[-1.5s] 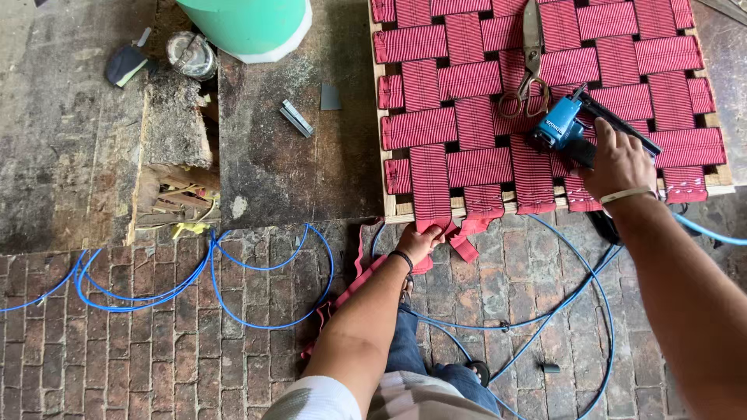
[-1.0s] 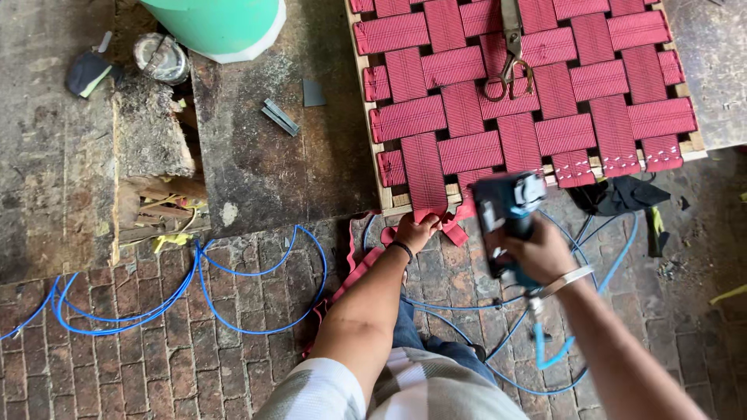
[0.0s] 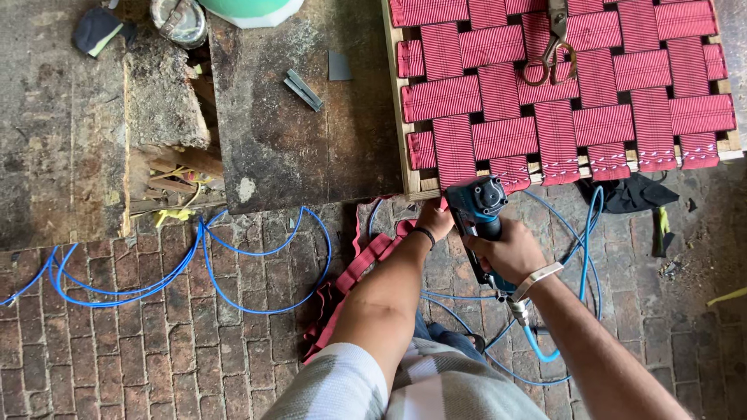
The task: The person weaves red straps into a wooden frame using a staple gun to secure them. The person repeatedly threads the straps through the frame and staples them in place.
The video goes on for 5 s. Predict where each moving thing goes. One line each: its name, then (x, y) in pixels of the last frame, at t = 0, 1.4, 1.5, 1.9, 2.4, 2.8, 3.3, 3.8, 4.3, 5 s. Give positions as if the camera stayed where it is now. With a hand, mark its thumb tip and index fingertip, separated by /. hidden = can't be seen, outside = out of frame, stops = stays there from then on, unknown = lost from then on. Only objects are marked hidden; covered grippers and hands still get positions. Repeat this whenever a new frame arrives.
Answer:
blue pneumatic staple gun: (484, 224) (566, 195) (603, 168) (697, 107) (680, 88) stops
large metal scissors: (557, 30) (557, 30) (557, 30) (557, 30) (567, 53) (566, 135) (548, 204) (544, 208) (542, 210) (497, 203)
long loose red webbing strap: (362, 264) (384, 266) (383, 273) (392, 329) (392, 329) (387, 334) (387, 353) (402, 377) (391, 379) (382, 369)
left hand: (456, 203)/(459, 195) (460, 206)/(460, 205) (447, 219)/(443, 227) (420, 246)/(415, 246) (487, 224)/(471, 219) (482, 215)/(465, 216) (479, 221)/(469, 219) (476, 220)/(464, 228) (443, 239)/(432, 239) (429, 220)/(427, 223)
right hand: (468, 240)/(479, 248) (547, 208)/(550, 201) (596, 187)/(602, 157) (680, 126)/(696, 101) (537, 100)/(549, 76) (582, 159)/(591, 175) (579, 212)/(571, 212) (568, 214)/(566, 210) (566, 214)/(558, 212) (520, 211)/(520, 206)

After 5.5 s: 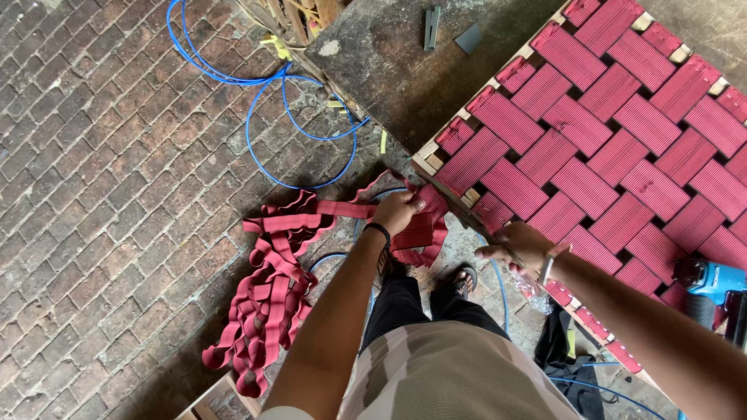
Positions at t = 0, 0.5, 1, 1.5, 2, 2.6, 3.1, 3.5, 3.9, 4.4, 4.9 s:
blue pneumatic staple gun: (710, 294) (710, 294) (710, 294) (710, 294) (710, 294) (725, 318) (546, 283) (513, 252) (509, 247) (489, 237) (473, 215)
large metal scissors: (469, 217) (476, 215) (403, 109) (446, 13) (467, 16) stops
long loose red webbing strap: (282, 245) (298, 227) (381, 41) (417, 48) (405, 70) (417, 54) stops
left hand: (424, 201)/(419, 203) (406, 193)/(402, 194) outside outside outside (500, 230)/(499, 225) (491, 219)/(492, 212) (487, 219)/(488, 210) (485, 216)/(489, 209) (449, 194)/(462, 181) (454, 195)/(453, 185)
right hand: (478, 250)/(484, 249) (483, 253)/(496, 263) (423, 154)/(434, 148) (448, 60)/(464, 59) (560, 209)/(573, 205) (654, 327)/outside (508, 292)/(521, 290) (483, 265)/(488, 273) (478, 262)/(480, 274) (463, 251)/(471, 257) (444, 231)/(452, 238)

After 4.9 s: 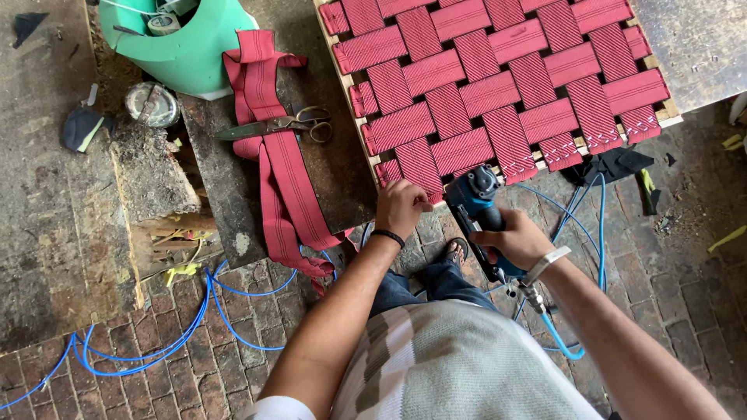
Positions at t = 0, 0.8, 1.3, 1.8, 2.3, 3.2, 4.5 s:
blue pneumatic staple gun: (481, 212) (445, 218) (464, 213) (507, 213) (491, 216) (525, 211) (671, 209)
left hand: (432, 206)/(423, 203) (385, 189)/(386, 182) (384, 190)/(384, 183) (392, 186)/(393, 180) (421, 161)/(422, 151) (410, 179)/(410, 170) (521, 184)/(526, 161)
right hand: (474, 239)/(480, 233) (449, 243)/(459, 244) (465, 235)/(469, 225) (498, 236)/(506, 234) (479, 242)/(486, 236) (510, 233)/(514, 226) (616, 232)/(618, 227)

